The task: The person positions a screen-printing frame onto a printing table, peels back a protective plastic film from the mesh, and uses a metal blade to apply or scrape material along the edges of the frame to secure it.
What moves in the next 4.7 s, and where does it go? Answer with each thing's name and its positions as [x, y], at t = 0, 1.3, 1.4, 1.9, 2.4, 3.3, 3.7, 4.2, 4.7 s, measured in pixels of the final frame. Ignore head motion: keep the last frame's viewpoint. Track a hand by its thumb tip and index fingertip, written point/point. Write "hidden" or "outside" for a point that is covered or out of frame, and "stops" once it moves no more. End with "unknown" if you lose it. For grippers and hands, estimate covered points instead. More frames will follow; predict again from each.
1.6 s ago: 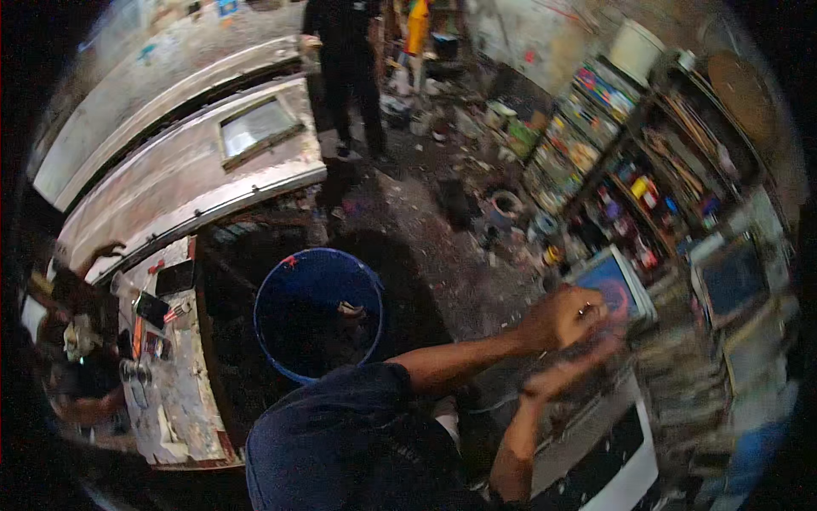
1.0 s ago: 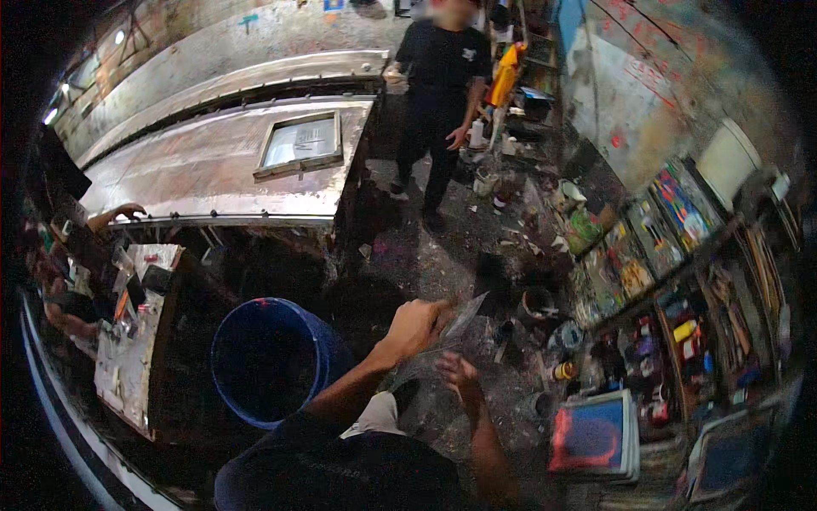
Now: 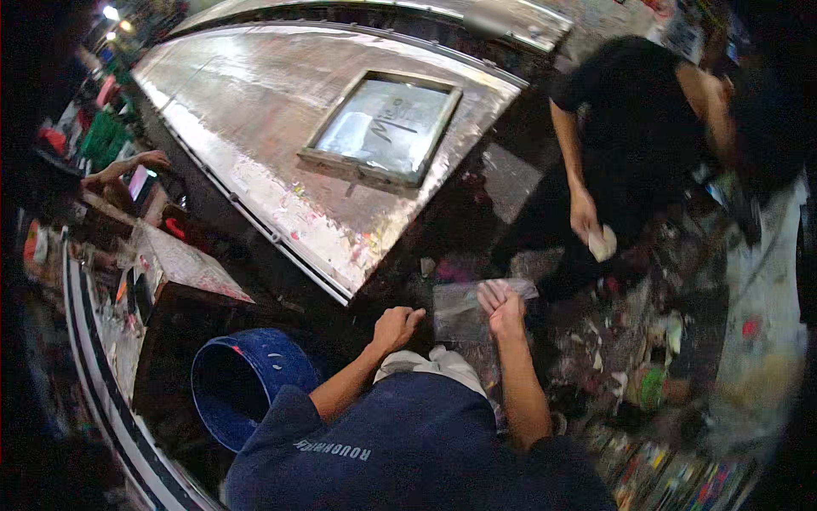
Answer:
wooden screen-printing frame: [383, 125] [385, 133] [382, 135] [386, 125] [392, 117] [385, 112] [383, 151] [395, 113] [417, 53]
clear plastic film sheet: [475, 309] [563, 114] [555, 105] [526, 57] [472, 31] [371, 27] stops
left hand: [416, 316]/[411, 318] [434, 150]/[420, 145] [430, 152]/[416, 149] [450, 123]/[437, 125] [454, 109]/[441, 116] [443, 118]/[443, 124] [441, 157]/[455, 171] [446, 123]/[451, 130] [503, 89]/[507, 104]
right hand: [508, 282]/[496, 277] [576, 128]/[571, 130] [562, 113]/[557, 115] [526, 61]/[520, 65] [460, 29]/[459, 31] [375, 44]/[371, 49] [400, 70]/[398, 74] [413, 70]/[411, 74] [390, 24]/[386, 33]

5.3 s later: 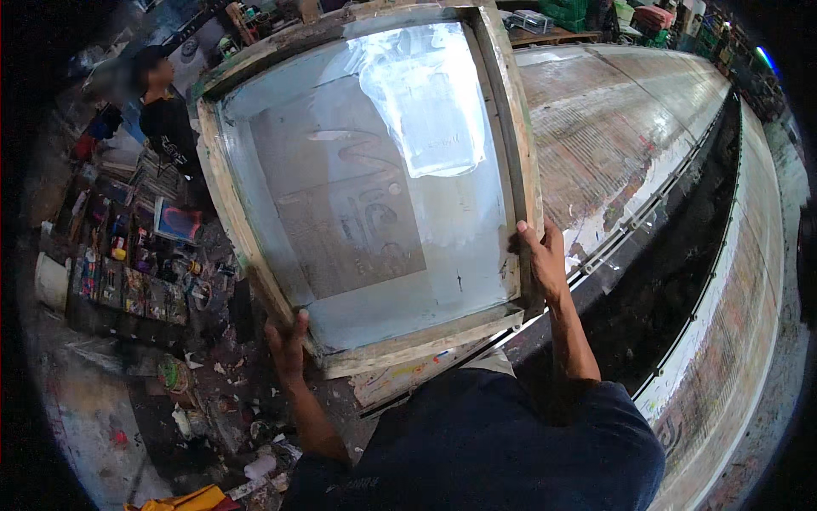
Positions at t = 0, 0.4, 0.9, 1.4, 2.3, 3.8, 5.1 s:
wooden screen-printing frame: [373, 189] [375, 198] [401, 171] [351, 207] [398, 268] [399, 288] [399, 286]
left hand: [298, 313]/[284, 306] [299, 312]/[290, 307] [274, 319]/[245, 292] [202, 260]/[146, 290] [350, 326]/[340, 333] [355, 340]/[339, 344] [383, 334]/[370, 321]
right hand: [519, 223]/[517, 218] [516, 231]/[516, 228] [470, 201]/[463, 135] [502, 160]/[528, 144] [485, 282]/[492, 267] [489, 293]/[494, 280] [486, 296]/[497, 282]

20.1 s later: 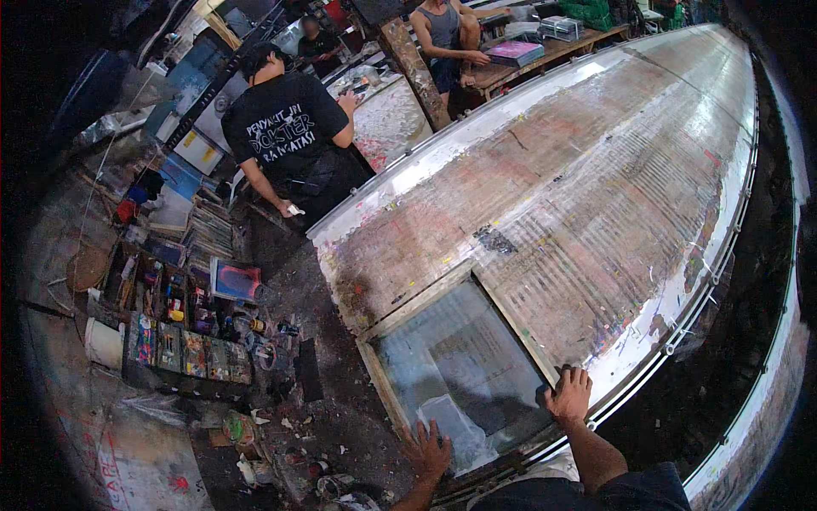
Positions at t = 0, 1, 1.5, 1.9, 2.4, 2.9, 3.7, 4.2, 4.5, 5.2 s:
wooden screen-printing frame: [457, 370] [457, 370] [458, 373] [463, 375] [454, 344] [483, 271] [478, 284] stops
clear plastic film sheet: [691, 337] [691, 337] [691, 337] [691, 337] [691, 341] [699, 338] [597, 337] [620, 327] [628, 314] [605, 313]
left hand: [447, 439]/[433, 423] [447, 440]/[433, 423] [436, 435]/[420, 421] [411, 425]/[388, 424] [404, 409]/[398, 404] [464, 337]/[454, 342] [537, 338]/[537, 332] [598, 322]/[567, 305] [592, 328]/[564, 319] [539, 334]/[538, 331]
right hand: [548, 392]/[566, 374] [549, 390]/[565, 373] [548, 388]/[565, 369] [558, 379]/[570, 370] [673, 351]/[668, 359] [674, 349]/[688, 342] [585, 374]/[572, 358] [640, 325]/[647, 327] [648, 323]/[652, 315] [615, 299]/[614, 301]

